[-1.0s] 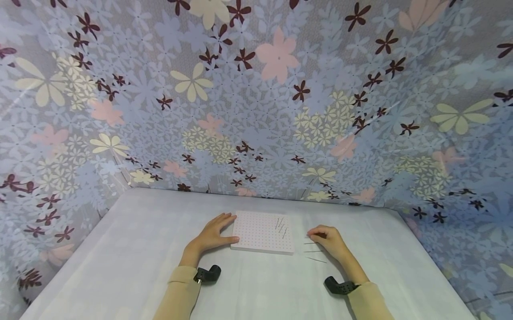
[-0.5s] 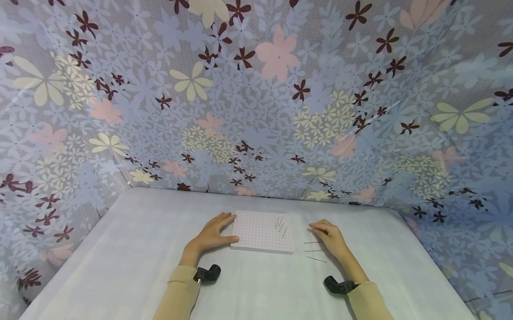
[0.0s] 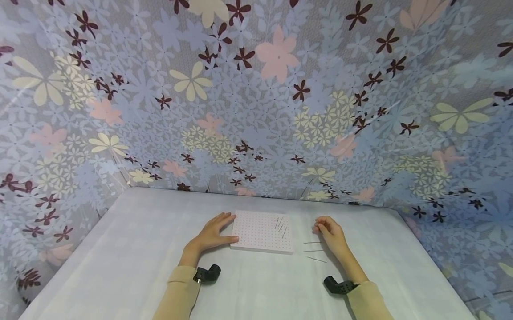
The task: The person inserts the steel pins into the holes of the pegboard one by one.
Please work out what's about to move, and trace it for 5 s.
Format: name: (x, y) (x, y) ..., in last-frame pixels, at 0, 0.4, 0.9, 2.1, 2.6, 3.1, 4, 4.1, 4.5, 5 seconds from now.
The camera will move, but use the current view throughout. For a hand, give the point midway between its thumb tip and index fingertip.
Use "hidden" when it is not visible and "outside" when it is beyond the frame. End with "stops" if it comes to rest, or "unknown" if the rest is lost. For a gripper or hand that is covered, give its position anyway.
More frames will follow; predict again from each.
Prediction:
thin steel pin: (316, 228) (313, 226) (305, 227) (288, 228) (284, 230) (284, 229) (283, 230) (283, 230) (285, 229) (287, 227)
right hand: (322, 222) (320, 221) (313, 221) (295, 225) (292, 227) (292, 227) (290, 228) (291, 227) (293, 226) (295, 225)

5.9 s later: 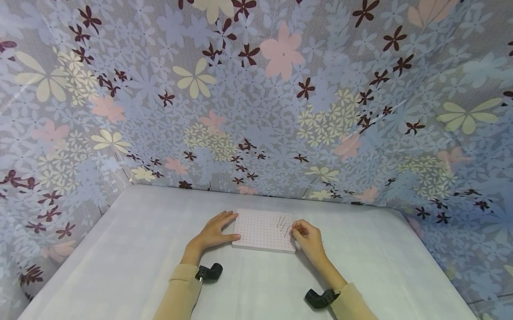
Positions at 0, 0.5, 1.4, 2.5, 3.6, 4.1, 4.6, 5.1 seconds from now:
thin steel pin: hidden hidden hidden (311, 242) (311, 242) (311, 242) (312, 235) (315, 229)
right hand: (298, 228) (300, 229) (293, 230) (308, 228) (317, 241) (317, 240) (315, 234) (318, 227)

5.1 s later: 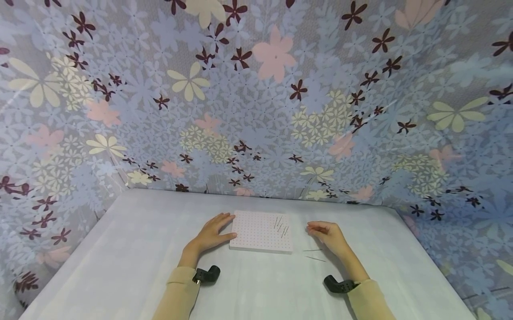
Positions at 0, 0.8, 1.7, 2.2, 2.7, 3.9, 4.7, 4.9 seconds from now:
thin steel pin: (311, 228) (302, 226) (285, 223) (282, 224) (281, 227) stops
right hand: (314, 227) (307, 222) (293, 220) (289, 223) (288, 225) (296, 224) (307, 232) (309, 233)

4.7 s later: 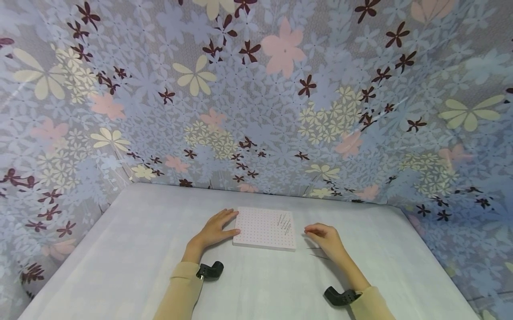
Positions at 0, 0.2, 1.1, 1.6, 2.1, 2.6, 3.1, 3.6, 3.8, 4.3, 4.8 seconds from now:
thin steel pin: (313, 248) (313, 248) (313, 248) (312, 248) (312, 246) (315, 238) (319, 235) (323, 229) (317, 226) (306, 221) (294, 221)
right hand: (312, 230) (313, 232) (321, 239) (321, 242) (321, 242) (321, 236) (323, 231) (324, 222) (320, 219) (310, 218) (302, 216)

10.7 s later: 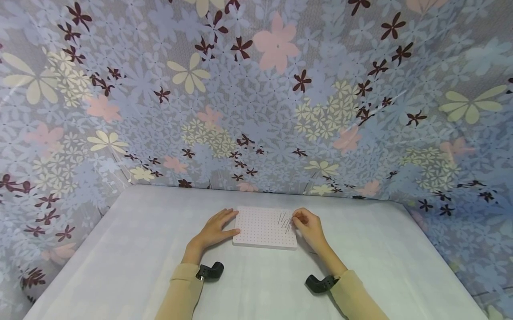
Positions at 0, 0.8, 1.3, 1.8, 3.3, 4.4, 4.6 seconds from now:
thin steel pin: (313, 253) (313, 253) (313, 253) (313, 253) (317, 253) (320, 245) (323, 241)
right hand: (299, 217) (295, 220) (304, 221) (311, 228) (322, 251) (323, 241) (326, 237)

